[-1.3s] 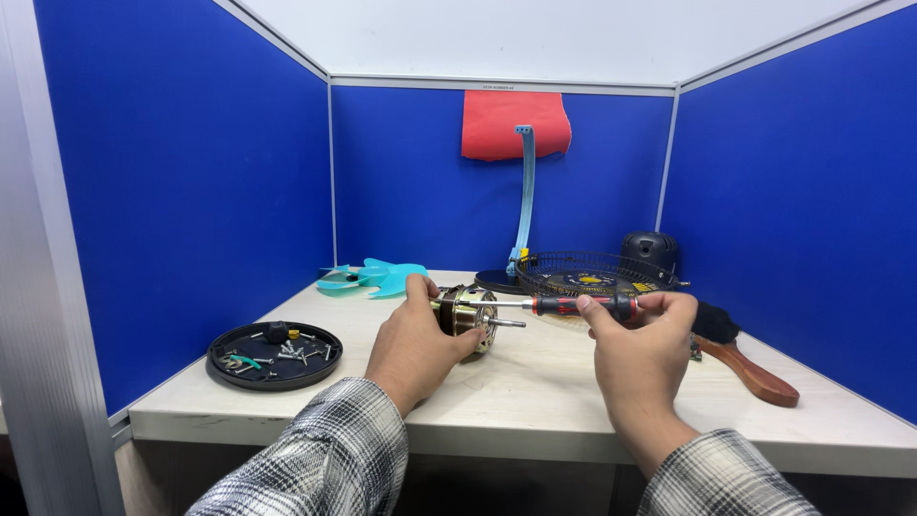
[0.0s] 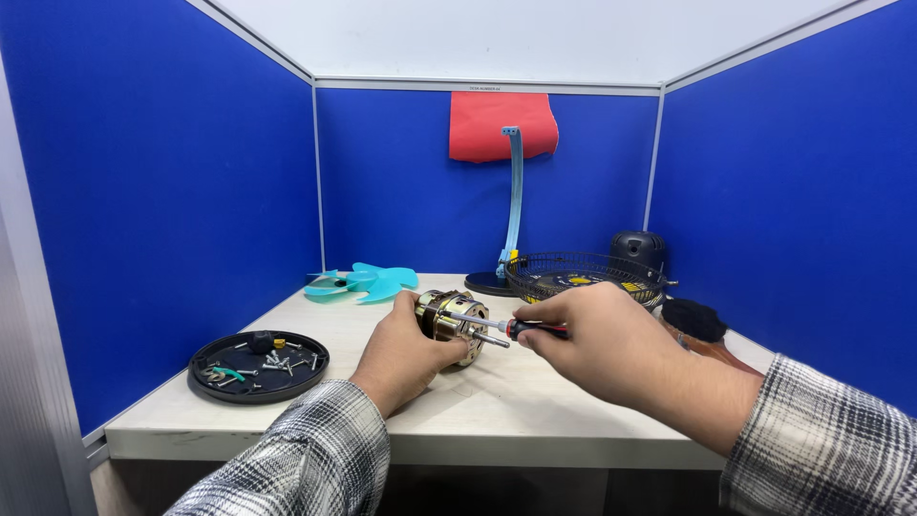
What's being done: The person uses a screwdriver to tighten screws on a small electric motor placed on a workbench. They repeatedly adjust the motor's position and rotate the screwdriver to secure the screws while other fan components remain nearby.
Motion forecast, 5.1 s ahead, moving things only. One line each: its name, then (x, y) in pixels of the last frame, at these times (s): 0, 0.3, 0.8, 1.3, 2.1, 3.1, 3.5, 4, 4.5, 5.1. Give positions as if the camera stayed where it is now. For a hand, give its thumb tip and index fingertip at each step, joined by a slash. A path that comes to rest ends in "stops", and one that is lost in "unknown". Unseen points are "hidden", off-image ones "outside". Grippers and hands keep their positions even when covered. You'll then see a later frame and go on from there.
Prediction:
red and black screwdriver: (521, 330) (519, 348) (514, 349) (509, 365) (517, 359) (501, 361) (503, 381) (546, 318) (551, 335) (525, 332)
left hand: (467, 351)/(428, 314) (469, 356)/(429, 308) (470, 350)/(424, 307) (471, 355)/(426, 309) (477, 354)/(426, 310) (469, 359)/(420, 311) (466, 355)/(422, 305) (464, 342)/(423, 288) (479, 336)/(429, 292) (485, 353)/(433, 297)
right hand: (510, 335)/(508, 309) (523, 338)/(517, 362) (511, 356)/(520, 362) (505, 354)/(510, 384) (515, 360)/(517, 373) (496, 361)/(498, 372) (500, 362)/(486, 392) (529, 338)/(553, 355) (536, 354)/(548, 368) (527, 358)/(532, 336)

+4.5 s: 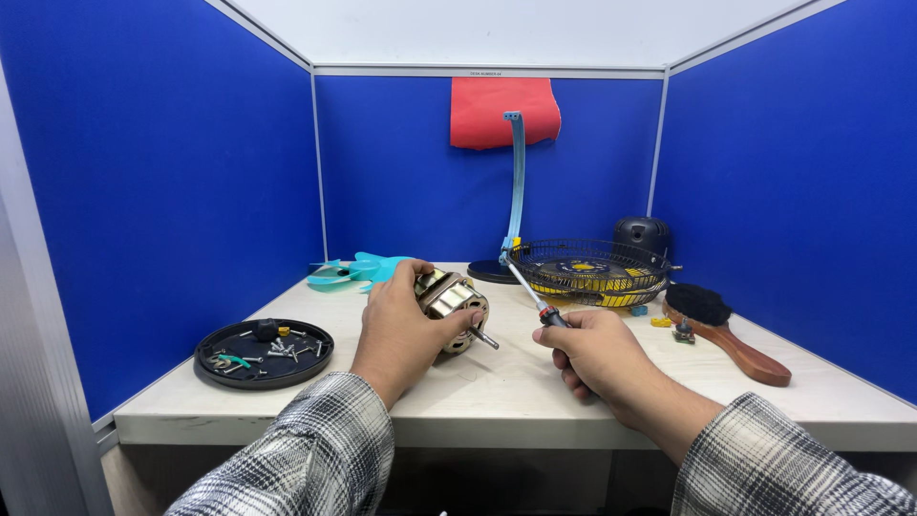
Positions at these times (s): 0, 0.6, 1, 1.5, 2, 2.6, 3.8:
red and black screwdriver: (552, 317) (525, 315) (511, 326) (504, 330) (499, 331) (508, 332) (508, 332)
small silver screw: hidden hidden hidden hidden hidden (469, 262) (501, 302)
left hand: (479, 318)/(429, 276) (485, 335)/(433, 280) (442, 309)/(427, 275) (317, 292)/(316, 293) (299, 338)/(270, 336) (468, 258)/(468, 248) (492, 297)/(496, 304)
right hand: (537, 335)/(549, 349) (527, 339)/(532, 319) (512, 348)/(515, 321) (512, 333)/(516, 324) (514, 329)/(517, 327) (505, 299)/(512, 300) (513, 308)/(509, 302)

